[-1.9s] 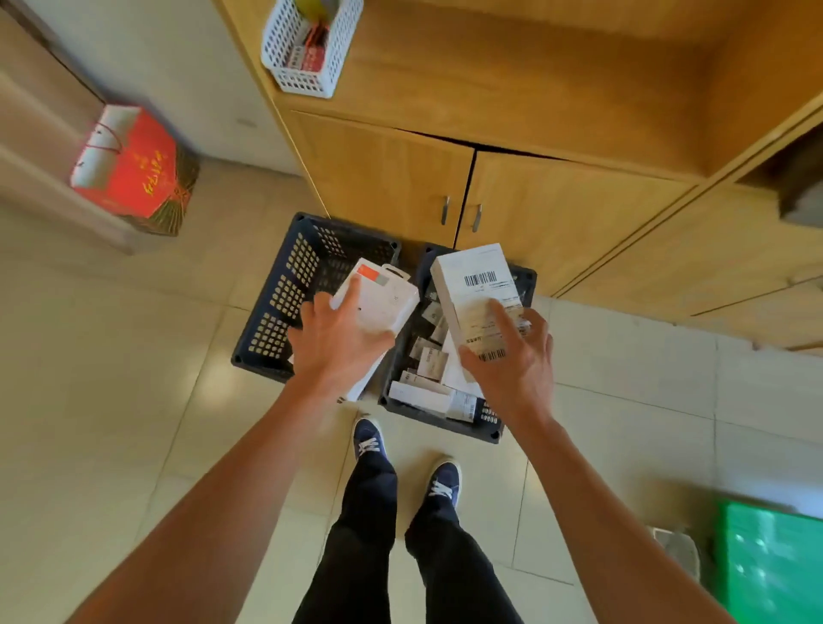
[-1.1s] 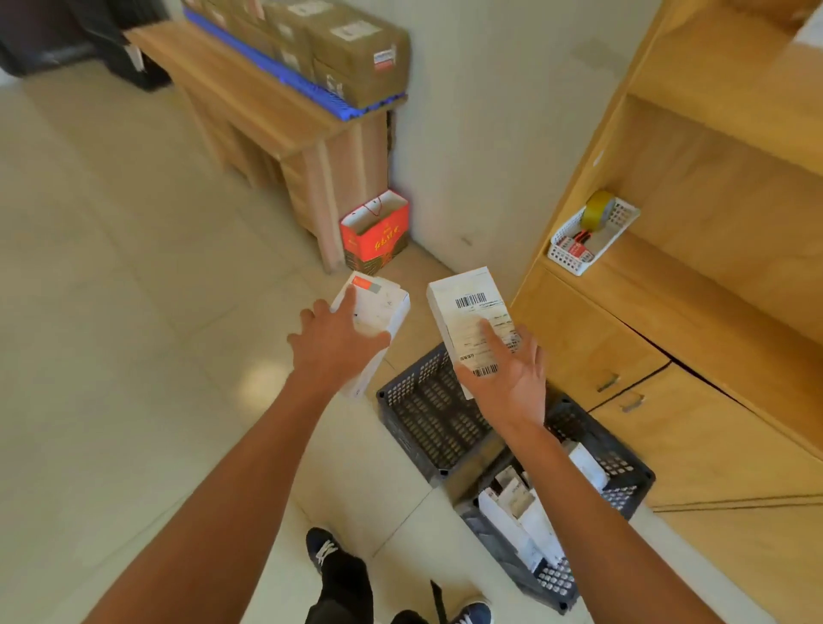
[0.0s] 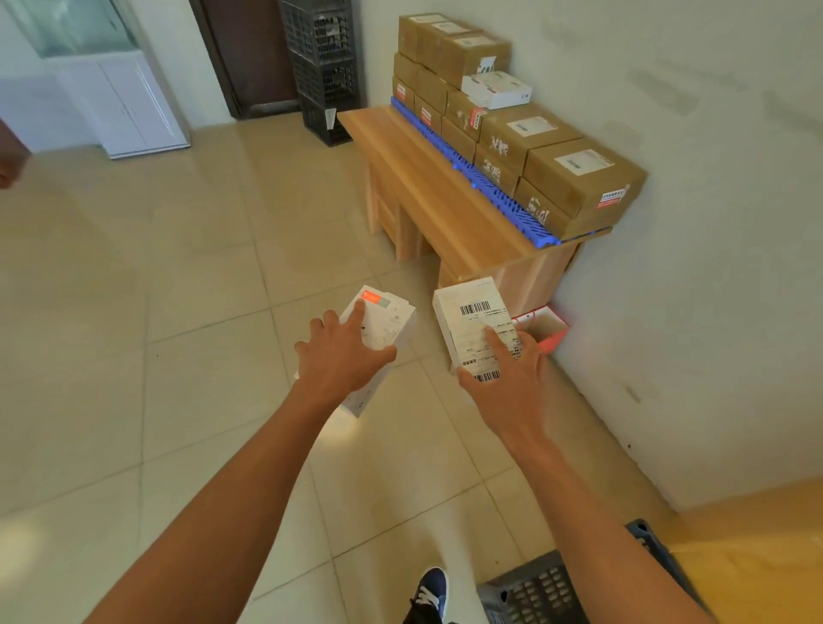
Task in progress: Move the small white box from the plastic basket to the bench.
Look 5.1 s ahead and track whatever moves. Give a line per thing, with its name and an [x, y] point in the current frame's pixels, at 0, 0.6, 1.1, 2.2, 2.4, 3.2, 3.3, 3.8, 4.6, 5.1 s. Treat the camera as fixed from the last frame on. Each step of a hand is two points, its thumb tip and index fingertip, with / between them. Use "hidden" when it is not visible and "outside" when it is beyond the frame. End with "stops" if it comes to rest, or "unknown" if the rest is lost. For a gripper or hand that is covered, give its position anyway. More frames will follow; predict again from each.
white box with orange-grey mark: [370, 344] [318, 227] [342, 173] [427, 101] [447, 98] [516, 108] [516, 111] [516, 109] [520, 92] [522, 96]
white box with barcode shipping label: [477, 332] [399, 217] [413, 167] [468, 109] [484, 107] [540, 116] [541, 117] [538, 110] [540, 100] [540, 101]
left hand: [395, 346]/[358, 305] [335, 226]/[307, 201] [356, 172]/[337, 149] [436, 99]/[431, 85] [456, 95]/[454, 86] [525, 109]/[526, 97] [527, 111]/[527, 100] [518, 100]/[524, 101] [510, 92]/[520, 94] [505, 105]/[518, 98]
right hand: [459, 371]/[489, 328] [388, 244]/[412, 214] [400, 188]/[426, 163] [452, 120]/[480, 108] [466, 117]/[494, 107] [521, 119]/[548, 120] [522, 118]/[549, 120] [509, 112]/[531, 115] [510, 110]/[527, 104] [513, 115]/[523, 108]

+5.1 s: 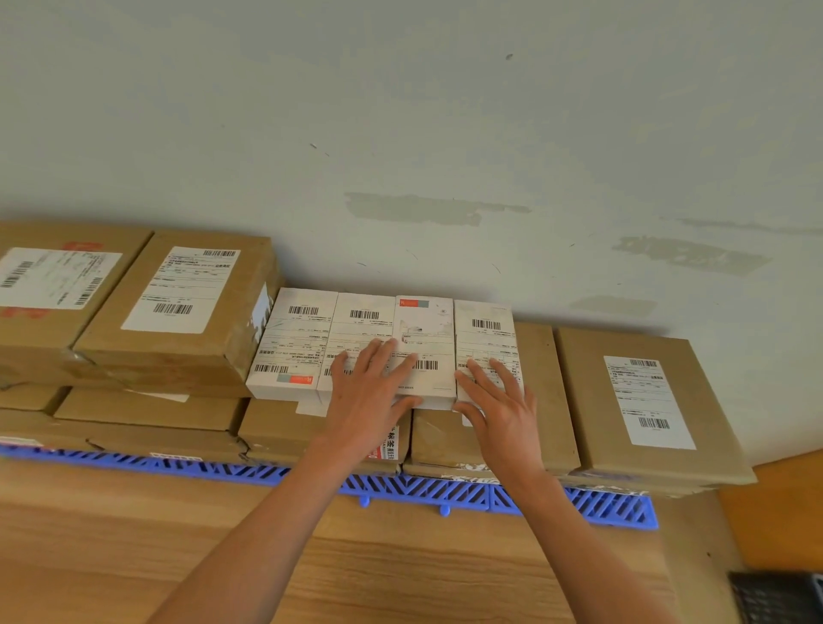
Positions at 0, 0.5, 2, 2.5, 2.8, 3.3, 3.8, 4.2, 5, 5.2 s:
left hand: [417, 394]/[411, 350] [424, 390]/[413, 354] outside outside outside unknown
right hand: [461, 407]/[463, 378] [459, 407]/[462, 369] outside outside unknown

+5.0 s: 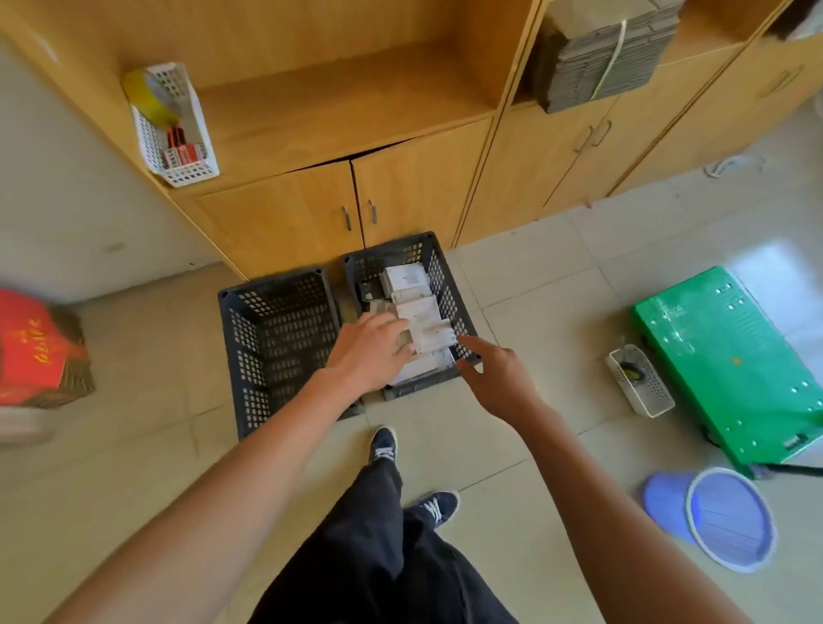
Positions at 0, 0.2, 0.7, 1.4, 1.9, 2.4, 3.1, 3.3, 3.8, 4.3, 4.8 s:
white box with smartwatch picture: [422, 365] [422, 365] [422, 365] [422, 365] [413, 363] [415, 358] [421, 353] [419, 351] [401, 344] [383, 360] [378, 374]
white labeled box with thin red stripe: hidden [438, 355] [438, 355] [438, 355] [438, 355] [438, 355] [438, 355] [438, 355] [438, 355] [438, 355] [414, 370]
left hand: [412, 342]/[408, 318] [402, 336]/[396, 317] [405, 343]/[400, 336] [414, 359]/[411, 353] [408, 366]/[408, 359] [415, 363]/[410, 351] [429, 355]/[414, 335] [428, 353]/[407, 334] [414, 353]/[386, 338] [401, 365]/[367, 358] [399, 378]/[364, 375]
right hand: [461, 361]/[459, 338] [452, 342]/[448, 323] [447, 340]/[442, 328] [440, 359]/[431, 351] [431, 371]/[420, 355] [437, 360]/[425, 348] [448, 348]/[437, 338] [446, 344]/[433, 333] [437, 345]/[425, 329] [433, 359]/[420, 348] [419, 378]/[396, 374]

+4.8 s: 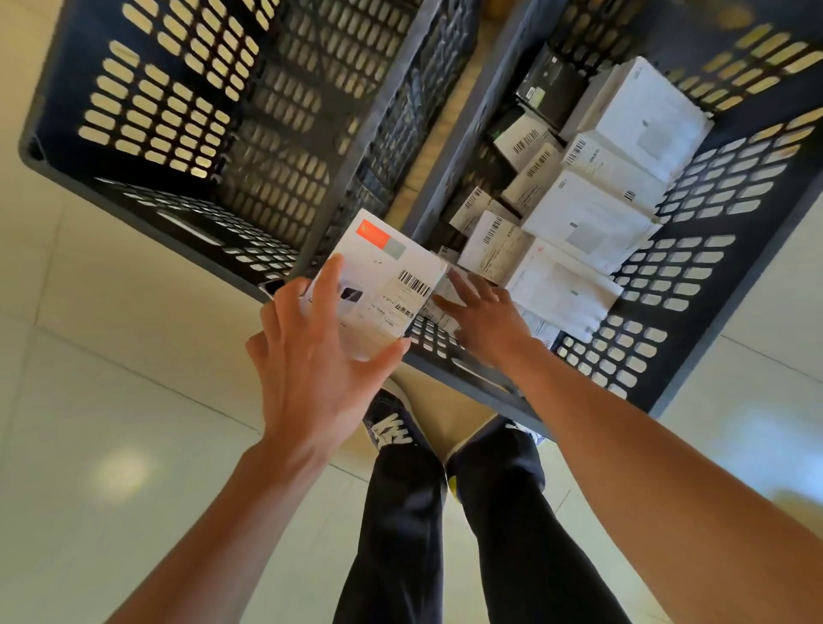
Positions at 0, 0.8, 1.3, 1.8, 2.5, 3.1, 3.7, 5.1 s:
white box with smartwatch picture: [370, 288] [371, 292] [363, 272] hidden hidden hidden hidden hidden
white labeled box with thin red stripe: [469, 306] [481, 284] hidden hidden hidden hidden hidden hidden
left hand: [405, 345]/[335, 263] [407, 344]/[330, 268] [437, 362]/[283, 210] unknown
right hand: [460, 334]/[434, 290] [475, 352]/[476, 287] [596, 406]/[671, 247] unknown

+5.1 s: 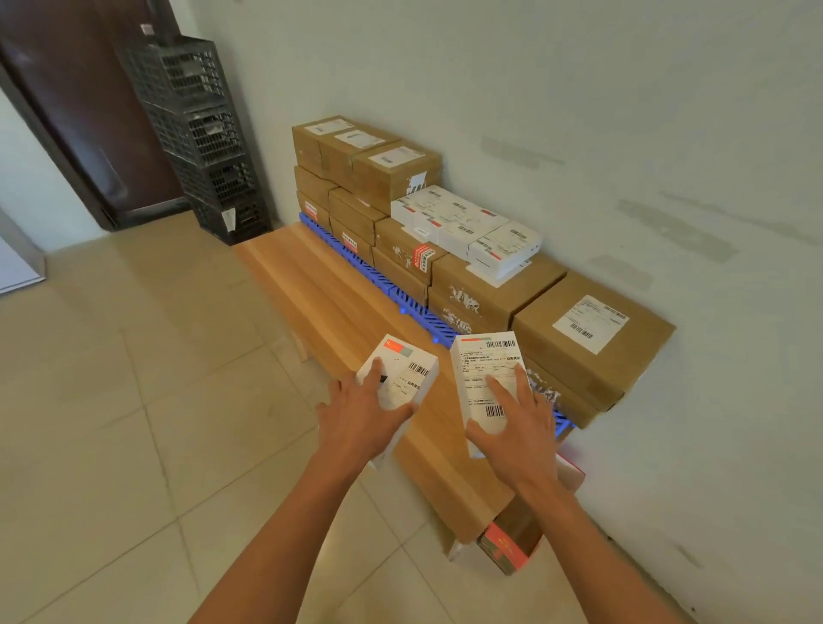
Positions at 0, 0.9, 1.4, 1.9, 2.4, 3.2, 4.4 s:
white box with smartwatch picture: [392, 386] [484, 268] [536, 271] [531, 273] [525, 262] [533, 242] [536, 247]
white labeled box with thin red stripe: [491, 387] [548, 319] [585, 322] [582, 315] [582, 315] [565, 298] [576, 271]
left hand: [417, 401]/[378, 366] [504, 285]/[489, 259] [550, 291]/[535, 267] [541, 284]/[535, 269] [498, 261]/[509, 257] [501, 265]/[510, 257] [520, 292]/[544, 279]
right hand: [467, 424]/[489, 377] [516, 331]/[551, 310] [553, 324]/[583, 313] [536, 308]/[558, 306] [508, 308]/[527, 287] [533, 286]/[541, 265] [550, 301]/[563, 275]

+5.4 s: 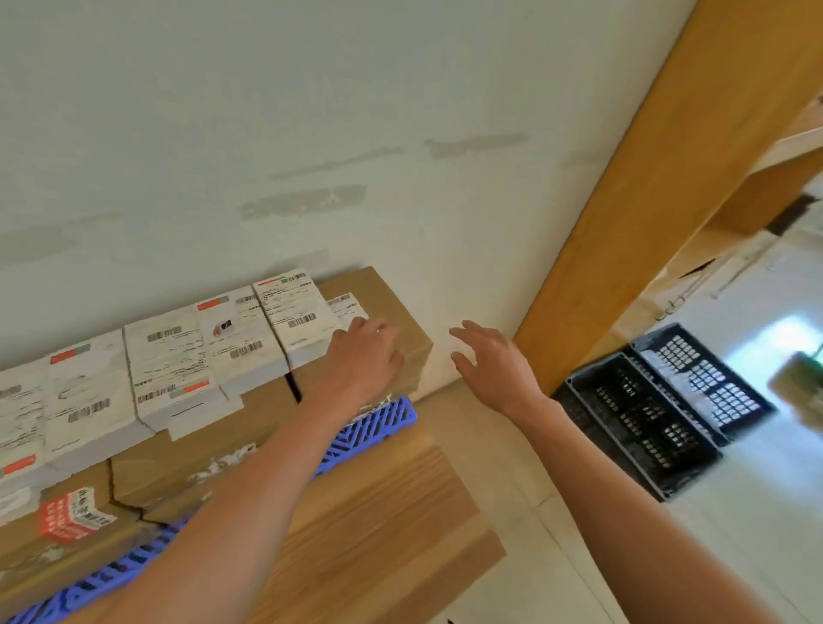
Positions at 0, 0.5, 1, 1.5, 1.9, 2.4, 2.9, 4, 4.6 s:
left hand: [399, 344]/[398, 325] [751, 429]/[742, 406] outside outside outside outside outside outside outside/[811, 361]
right hand: [458, 353]/[452, 326] [803, 482]/[799, 450] outside outside outside outside outside outside [804, 332]/[783, 334]

